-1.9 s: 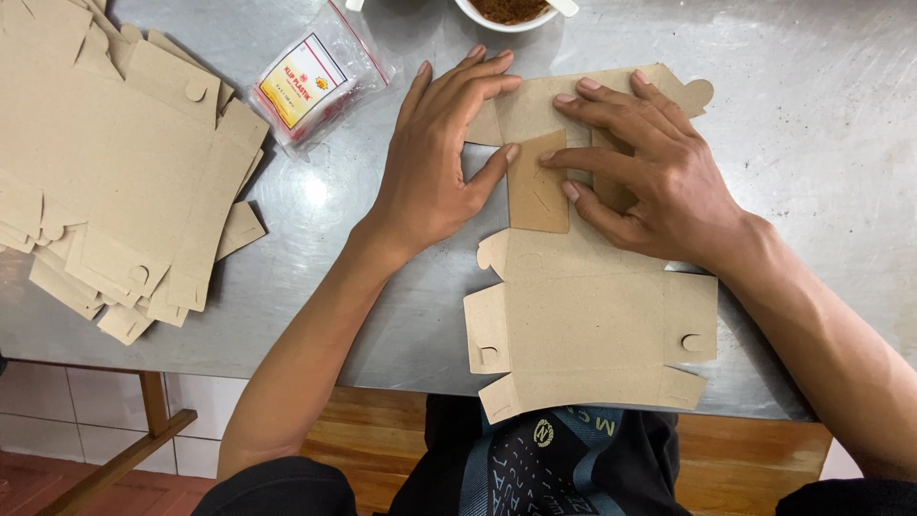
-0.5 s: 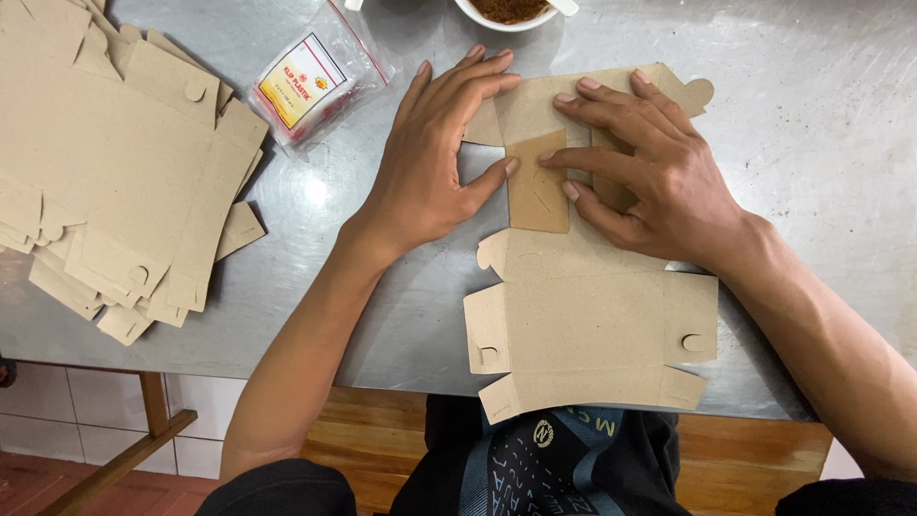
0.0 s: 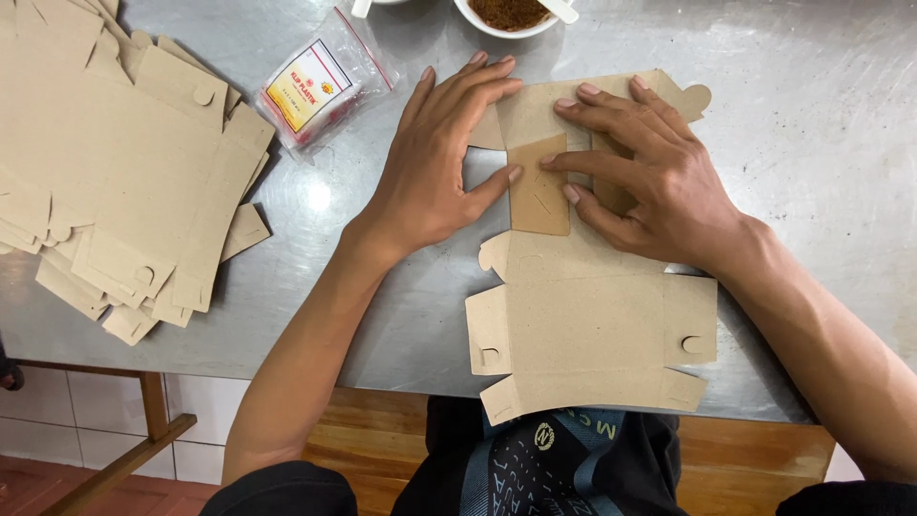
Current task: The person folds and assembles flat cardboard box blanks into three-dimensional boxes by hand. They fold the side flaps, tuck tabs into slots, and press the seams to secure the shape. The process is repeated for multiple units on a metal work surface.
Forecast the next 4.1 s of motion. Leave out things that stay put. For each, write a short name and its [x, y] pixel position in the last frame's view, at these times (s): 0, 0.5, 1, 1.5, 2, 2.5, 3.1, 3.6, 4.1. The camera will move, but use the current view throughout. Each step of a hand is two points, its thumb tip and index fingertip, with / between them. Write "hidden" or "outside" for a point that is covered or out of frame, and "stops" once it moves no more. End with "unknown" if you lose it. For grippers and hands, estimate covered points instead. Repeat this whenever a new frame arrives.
brown cardboard box blank: [589, 249] [587, 252] [598, 268] [574, 251] [661, 194] [788, 320] [579, 236] [560, 221] [561, 242]
left hand: [519, 165]/[522, 88] [525, 209]/[524, 90] [547, 251]/[527, 80] [532, 183]/[540, 143] [540, 160]/[537, 130] [647, 461]/[671, 493] [511, 340]/[535, 355] [498, 304]/[516, 316] [441, 217]/[438, 175]
right hand: [565, 183]/[550, 164] [566, 186]/[548, 165] [591, 203]/[592, 129] [688, 213]/[696, 99] [798, 193]/outside outside [762, 201]/[696, 187] [757, 222]/[687, 220] [709, 259]/[680, 256]

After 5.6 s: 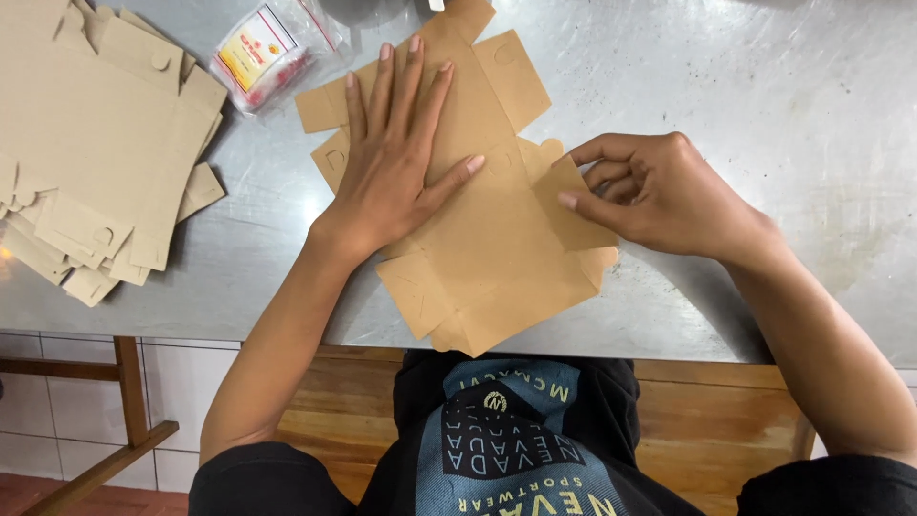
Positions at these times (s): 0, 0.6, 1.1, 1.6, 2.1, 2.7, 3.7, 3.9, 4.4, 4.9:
left hand: [483, 159]/[446, 61] [519, 231]/[502, 110] stops
right hand: [564, 200]/[562, 175] [530, 248]/[515, 166] [529, 253]/[513, 133] [512, 207]/[517, 128] [524, 234]/[518, 126] [539, 267]/[521, 127] [513, 209]/[526, 114] [518, 228]/[522, 115] [531, 265]/[519, 127] [528, 260]/[521, 127]

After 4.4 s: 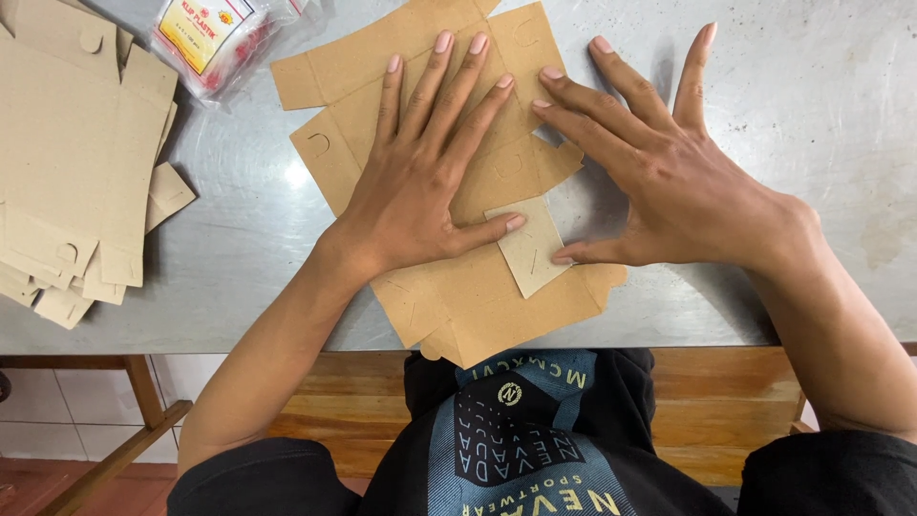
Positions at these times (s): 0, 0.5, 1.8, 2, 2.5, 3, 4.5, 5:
brown cardboard box blank: [454, 181] [453, 181] [455, 181] [455, 180] [455, 180] [455, 181] [460, 217] [553, 204]
left hand: [535, 219]/[511, 78] [535, 221]/[511, 77] [534, 219]/[512, 76] [535, 220]/[511, 78] [534, 217]/[511, 80] [534, 221]/[513, 79] [413, 307]/[368, 262] [507, 262]/[479, 167]
right hand: [553, 264]/[534, 103] [549, 258]/[536, 102] [557, 269]/[537, 97] [558, 270]/[537, 99] [531, 210]/[541, 97] [544, 247]/[540, 94] [518, 250]/[507, 230] [549, 255]/[578, 233]

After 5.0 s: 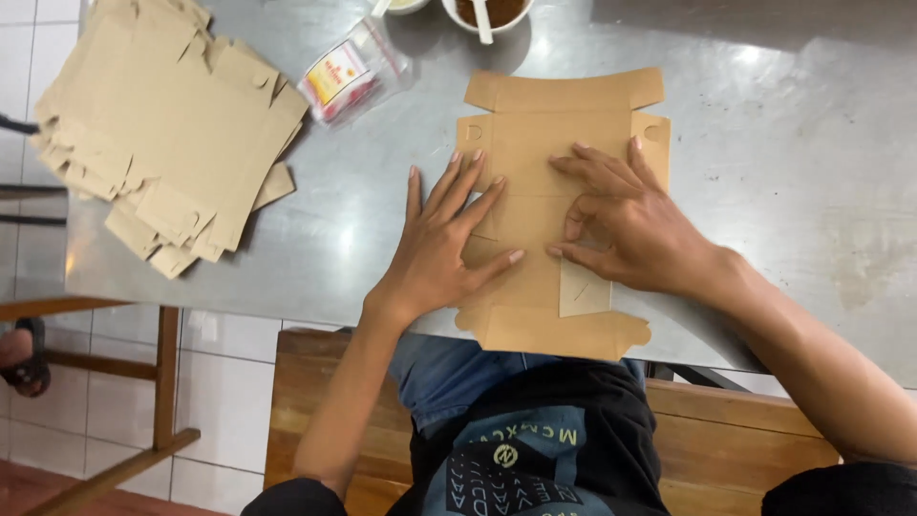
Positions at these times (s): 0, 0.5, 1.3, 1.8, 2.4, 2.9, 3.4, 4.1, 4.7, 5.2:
brown cardboard box blank: [559, 212] [636, 105] [647, 92] [645, 80] [651, 75] [648, 102] [640, 100] [633, 110] stops
left hand: [519, 254]/[505, 180] [546, 154]/[522, 90] [560, 218]/[582, 135] [563, 227]/[584, 146] [571, 230]/[592, 136] [588, 115]/[593, 117] [575, 133]/[608, 97] [580, 193]/[605, 97] [584, 125]/[598, 85] [588, 183]/[607, 79]
right hand: [554, 254]/[579, 240] [643, 126]/[658, 113] [640, 122]/[648, 101] [602, 140]/[625, 82] [617, 131]/[625, 82] [613, 138]/[624, 81] [597, 134]/[608, 80] stops

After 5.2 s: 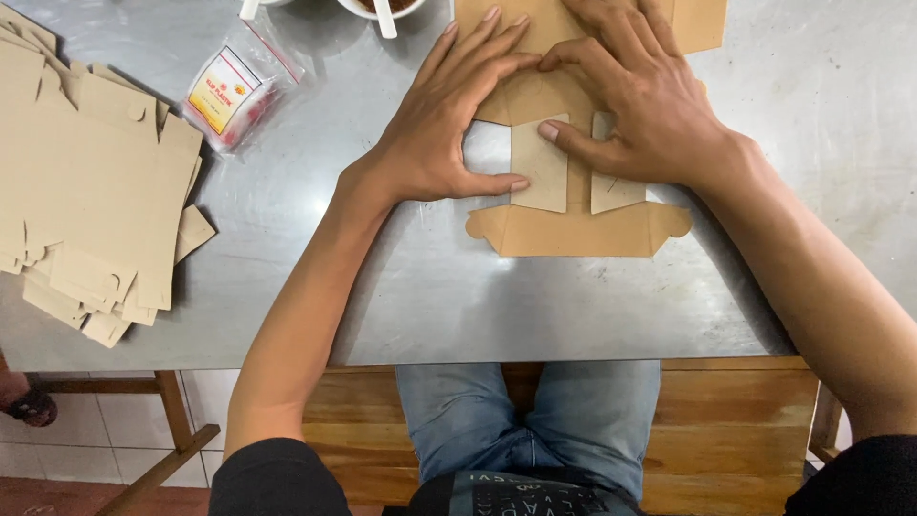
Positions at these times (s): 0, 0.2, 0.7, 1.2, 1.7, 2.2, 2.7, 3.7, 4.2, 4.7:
left hand: [536, 188]/[542, 61] [536, 206]/[546, 58] [531, 173]/[542, 61] [523, 129]/[535, 61] [533, 170]/[542, 61] [529, 203]/[543, 60] [526, 161]/[543, 62] [531, 160]/[540, 61] [530, 205]/[542, 59] [530, 171]/[540, 62]

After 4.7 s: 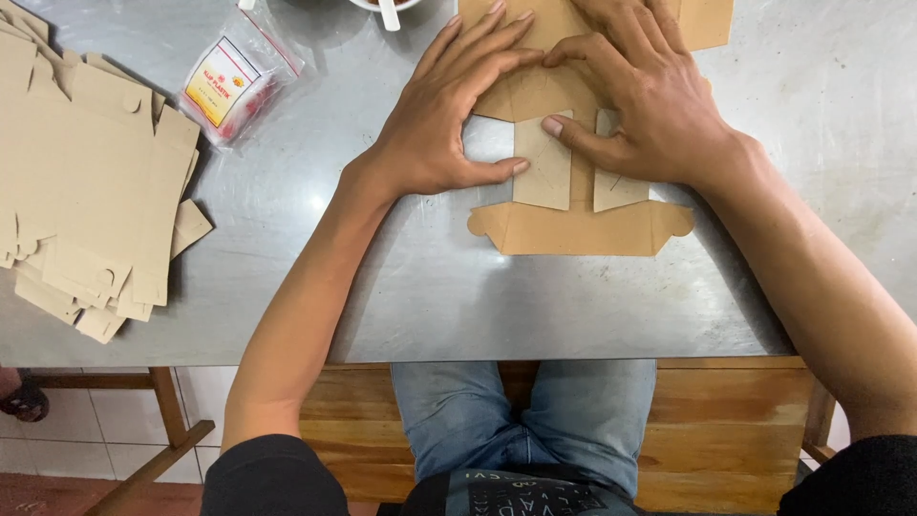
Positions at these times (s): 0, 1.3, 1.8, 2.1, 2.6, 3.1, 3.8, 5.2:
brown cardboard box blank: [583, 90] [583, 90] [584, 91] [590, 87] [592, 63] [588, 76] [583, 85] [587, 85]
left hand: [533, 167]/[545, 56] [532, 163]/[542, 58] [534, 197]/[548, 56] [534, 166]/[548, 56] [526, 104]/[538, 45] [537, 146]/[543, 50] [537, 164]/[543, 47] [538, 201]/[549, 38]
right hand: [543, 119]/[551, 57] [543, 119]/[552, 60] [547, 116]/[552, 57] [553, 112]/[559, 58] [553, 101]/[556, 51] stops

